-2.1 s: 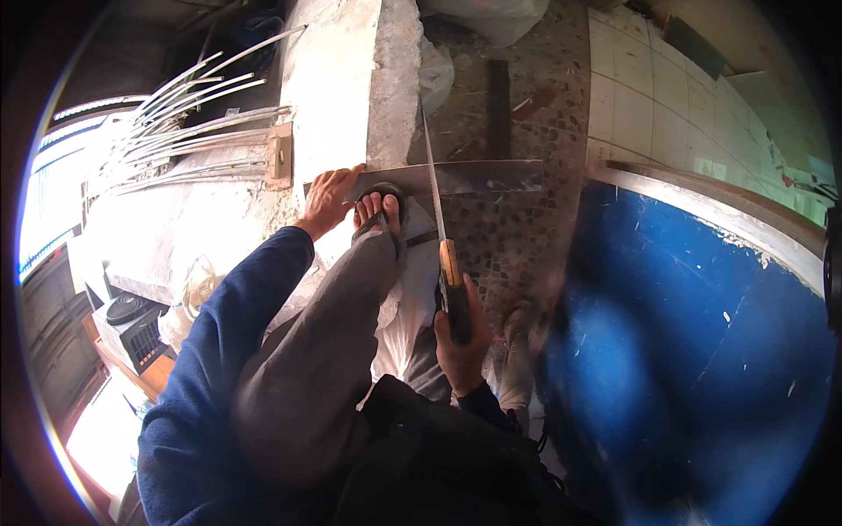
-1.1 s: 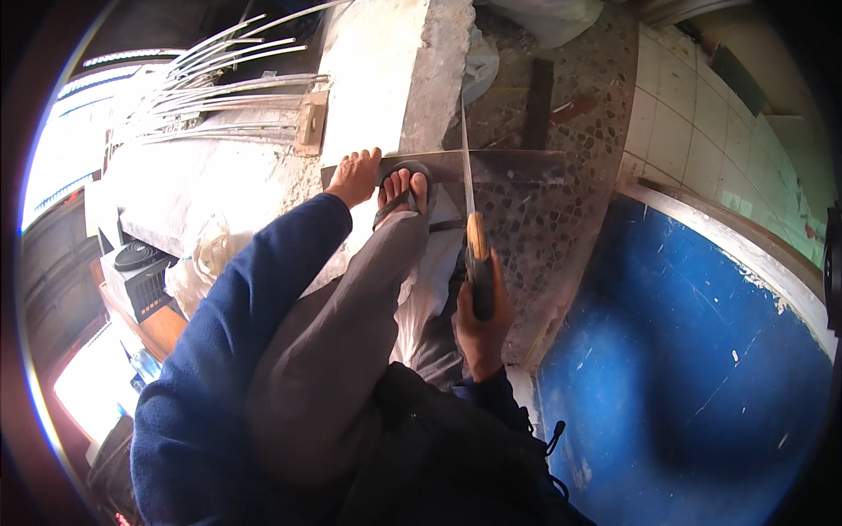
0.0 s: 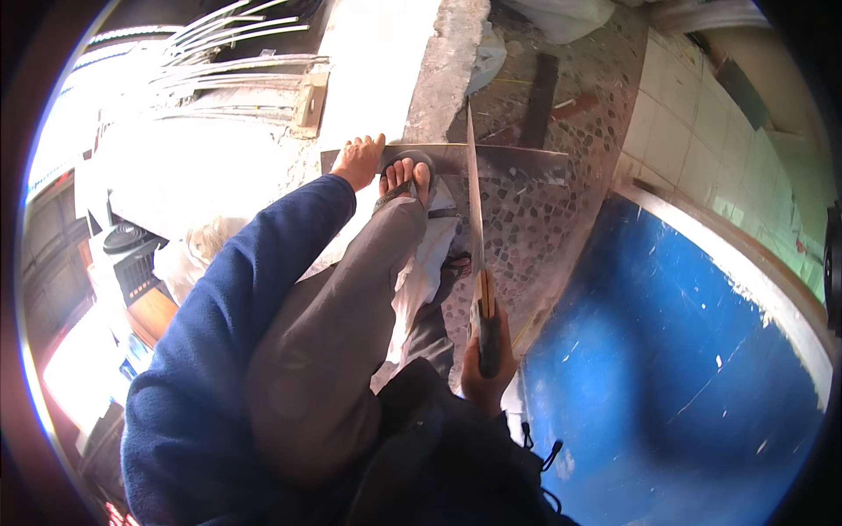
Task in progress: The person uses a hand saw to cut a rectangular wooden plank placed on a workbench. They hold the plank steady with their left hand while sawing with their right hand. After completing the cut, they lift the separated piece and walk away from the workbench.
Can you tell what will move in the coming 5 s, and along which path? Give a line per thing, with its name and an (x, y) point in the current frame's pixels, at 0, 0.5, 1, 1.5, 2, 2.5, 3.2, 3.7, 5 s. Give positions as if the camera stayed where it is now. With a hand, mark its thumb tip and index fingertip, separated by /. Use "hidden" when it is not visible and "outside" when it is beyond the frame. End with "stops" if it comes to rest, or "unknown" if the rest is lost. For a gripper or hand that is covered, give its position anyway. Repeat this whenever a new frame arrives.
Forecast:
hand saw with yellow and black handle: (480, 256) (484, 257) (485, 224) (485, 197) (477, 174) (489, 173) (472, 273) (488, 283) (481, 259)
right hand: (473, 320)/(501, 287) (480, 316)/(503, 284) (478, 287)/(501, 257) (478, 263)/(501, 230) (475, 237)/(495, 209) (480, 235)/(501, 206) (461, 347)/(487, 315) (485, 355)/(508, 319) (477, 340)/(498, 308)

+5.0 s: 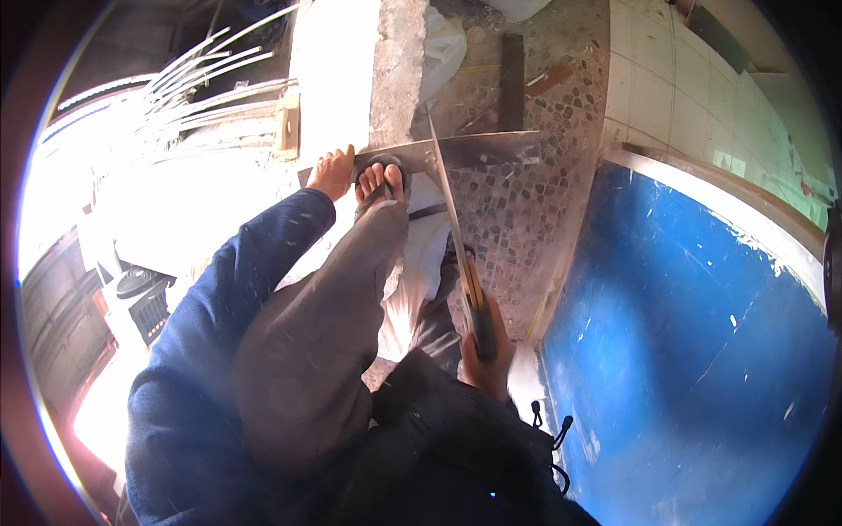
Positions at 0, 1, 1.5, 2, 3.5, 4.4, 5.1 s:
hand saw with yellow and black handle: (462, 250) (461, 270) (463, 264) (525, 250) (579, 191) (583, 187) (621, 177)
dark brown wooden plank: (420, 155) (422, 155) (418, 154) (379, 159) (519, 131) (530, 95) (452, 48)
reddish-brown wooden strip: (546, 80) (546, 80) (546, 80) (546, 80) (546, 80) (551, 79) (556, 52)
left hand: (343, 170)/(346, 154) (344, 172)/(347, 151) (341, 173)/(345, 153) (344, 171)/(350, 153) (516, 157)/(497, 143) (519, 111)/(514, 90) (509, 99)/(504, 77)
right hand: (468, 332)/(486, 297) (466, 340)/(484, 304) (469, 333)/(486, 301) (518, 326)/(539, 302) (573, 238)/(588, 223) (573, 229)/(590, 213) (616, 212)/(631, 196)

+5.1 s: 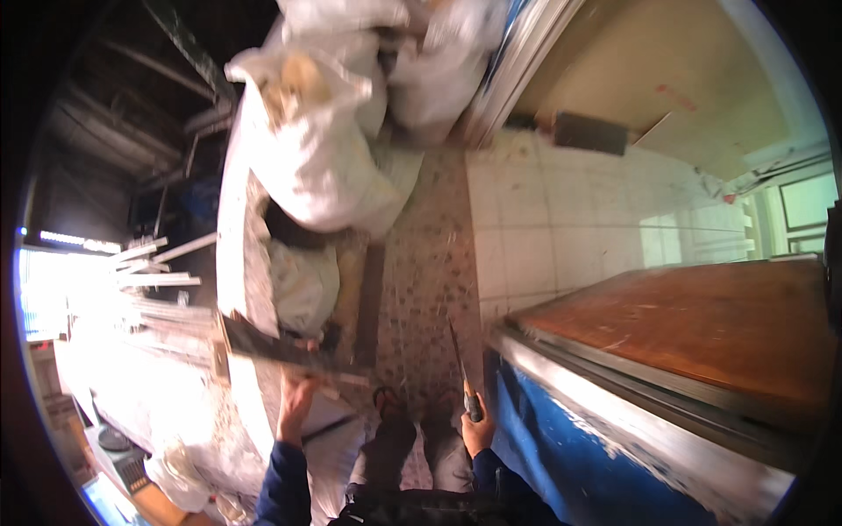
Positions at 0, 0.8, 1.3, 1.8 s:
dark brown wooden plank: (274, 350) (481, 193) (592, 97) (675, 163)
reddish-brown wooden strip: (313, 370) (575, 143) (651, 98) (706, 183)
left hand: (318, 382)/(318, 358) (454, 228)/(433, 204) (580, 94)/(564, 82) (666, 150)/(665, 147)
right hand: (467, 410)/(479, 392) (559, 245)/(551, 256) (590, 273)/(581, 278) (560, 321)/(550, 328)

